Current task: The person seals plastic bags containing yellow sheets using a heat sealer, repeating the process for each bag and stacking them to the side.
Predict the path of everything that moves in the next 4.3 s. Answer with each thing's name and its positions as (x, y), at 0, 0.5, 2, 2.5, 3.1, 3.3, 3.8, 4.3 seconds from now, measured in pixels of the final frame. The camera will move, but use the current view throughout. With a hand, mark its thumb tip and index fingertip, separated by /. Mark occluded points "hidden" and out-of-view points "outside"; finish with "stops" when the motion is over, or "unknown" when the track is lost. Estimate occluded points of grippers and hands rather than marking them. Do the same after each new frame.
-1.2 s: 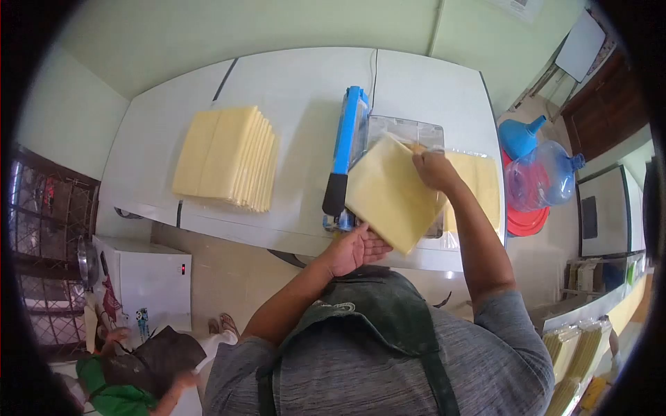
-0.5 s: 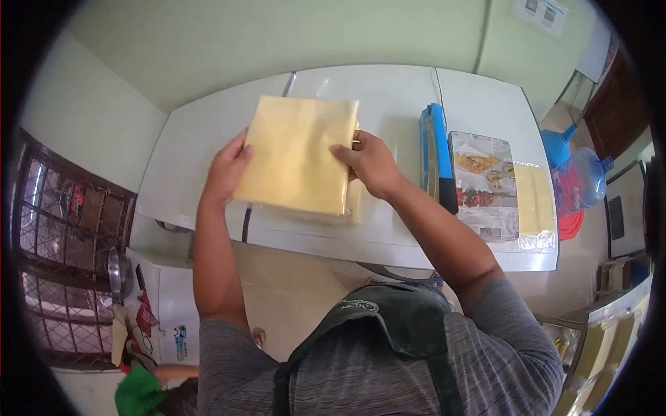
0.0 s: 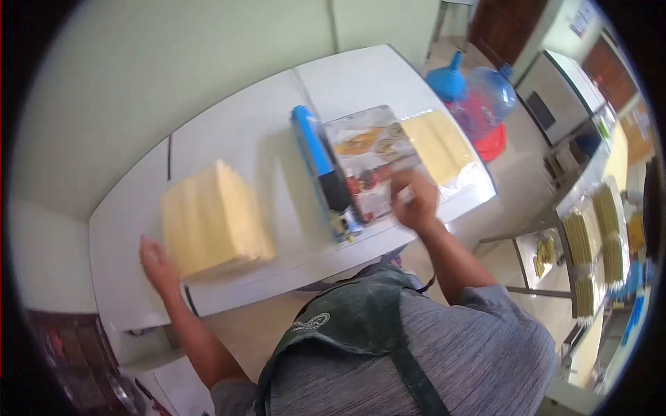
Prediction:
plastic bag of yellow sheets: (439, 148) (439, 148) (370, 175) (364, 174) (372, 172) (375, 176) (359, 159) (364, 153)
left hand: (151, 243)/(144, 238) (261, 197)/(258, 184) (309, 163)/(309, 172) (320, 219)/(325, 230) (322, 205)/(323, 215) (306, 167)/(309, 174) (299, 139)/(303, 145) (392, 141)/(379, 122)
right hand: (391, 187)/(386, 181) (441, 195)/(444, 189) (352, 167)/(354, 132) (410, 164)/(421, 175) (399, 233)/(413, 239) (370, 171)/(372, 139) unknown

